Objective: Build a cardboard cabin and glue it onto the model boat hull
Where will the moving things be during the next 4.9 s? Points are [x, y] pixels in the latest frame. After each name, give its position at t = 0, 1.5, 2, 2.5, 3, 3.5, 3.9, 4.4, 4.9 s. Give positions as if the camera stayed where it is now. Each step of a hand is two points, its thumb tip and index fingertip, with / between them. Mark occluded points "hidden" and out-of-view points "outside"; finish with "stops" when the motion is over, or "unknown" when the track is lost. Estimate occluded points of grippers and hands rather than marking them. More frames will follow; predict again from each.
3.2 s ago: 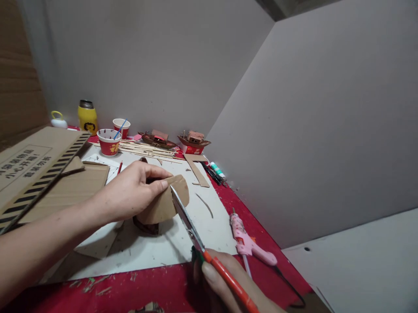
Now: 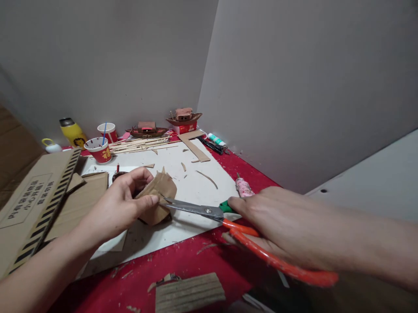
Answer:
scissors with orange and green handles: [232, 222] [229, 227] [229, 225] [226, 223] [221, 221] [223, 224] [224, 222] [227, 223] [205, 203]
model boat with cardboard cabin roof: [154, 198] [146, 211] [148, 211] [151, 208] [155, 205] [159, 207] [160, 205] [160, 208] [152, 200]
left hand: [162, 198]/[155, 192] [157, 203]/[156, 197] [156, 200]/[148, 188] [158, 201]/[147, 189] [161, 199]/[150, 189] [164, 203]/[154, 192] [158, 194]/[155, 193] [160, 195]/[165, 186] [148, 182]/[150, 177]
right hand: [229, 226]/[249, 228] [224, 249]/[248, 238] [220, 244]/[244, 236] [215, 244]/[239, 235] [215, 236]/[234, 230] [215, 239]/[238, 236] stops

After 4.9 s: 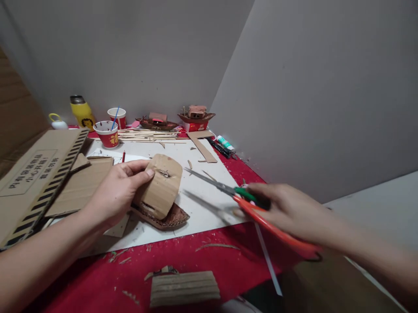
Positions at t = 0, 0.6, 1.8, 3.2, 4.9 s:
scissors with orange and green handles: [213, 201] [191, 175] [167, 166] [200, 179] hidden
model boat with cardboard cabin roof: [160, 190] [159, 196] [161, 210] [157, 195] [163, 209]
left hand: [159, 172]/[161, 167] [164, 175]/[168, 170] [169, 184]/[180, 178] [161, 171]/[159, 172] [170, 194]/[165, 187]

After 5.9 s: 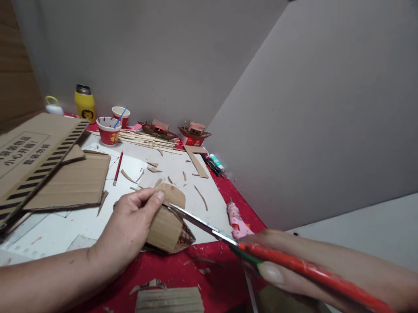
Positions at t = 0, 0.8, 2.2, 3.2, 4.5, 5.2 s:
scissors with orange and green handles: [248, 250] [234, 253] [234, 248] [240, 242] [264, 230] [251, 219]
model boat with cardboard cabin roof: [166, 218] [164, 216] [169, 222] [172, 219] [172, 223] [172, 233]
left hand: [175, 192]/[173, 197] [173, 187]/[164, 195] [173, 191]/[180, 200] [179, 200]/[187, 195] [175, 199]/[178, 192] [178, 205]/[187, 200]
right hand: [254, 265]/[258, 282] [235, 260]/[256, 280] [237, 253]/[257, 284] [240, 245]/[259, 280] [267, 236]/[268, 226] unknown

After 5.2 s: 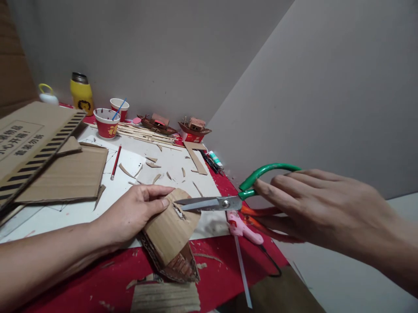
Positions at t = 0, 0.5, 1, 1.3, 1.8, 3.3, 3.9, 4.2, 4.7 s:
scissors with orange and green handles: [250, 216] [241, 207] [240, 214] [242, 214] [244, 213] [206, 201] [197, 194] [219, 203] [220, 195]
model boat with cardboard cabin roof: [170, 229] [172, 231] [171, 237] [172, 238] [176, 243] [177, 245] [174, 243] [177, 215] [179, 218]
left hand: [178, 201]/[186, 196] [178, 202]/[184, 198] [182, 206]/[186, 203] [182, 208]/[187, 206] [185, 215]/[195, 210] [186, 213]/[186, 203] [187, 218]/[184, 211] [182, 202]/[170, 195] [187, 211]/[171, 201]

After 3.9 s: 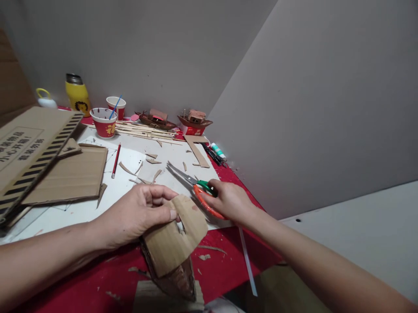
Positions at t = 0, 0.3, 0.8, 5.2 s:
scissors with orange and green handles: [198, 188] [219, 196] [218, 187] hidden
model boat with cardboard cabin roof: [173, 237] [175, 210] [177, 212] [182, 209]
left hand: [184, 212]/[182, 206] [178, 196]/[167, 190] [184, 206]/[168, 196] [180, 196]/[183, 186]
right hand: [199, 191]/[210, 195] [212, 204]/[226, 210] [195, 208]/[205, 195] unknown

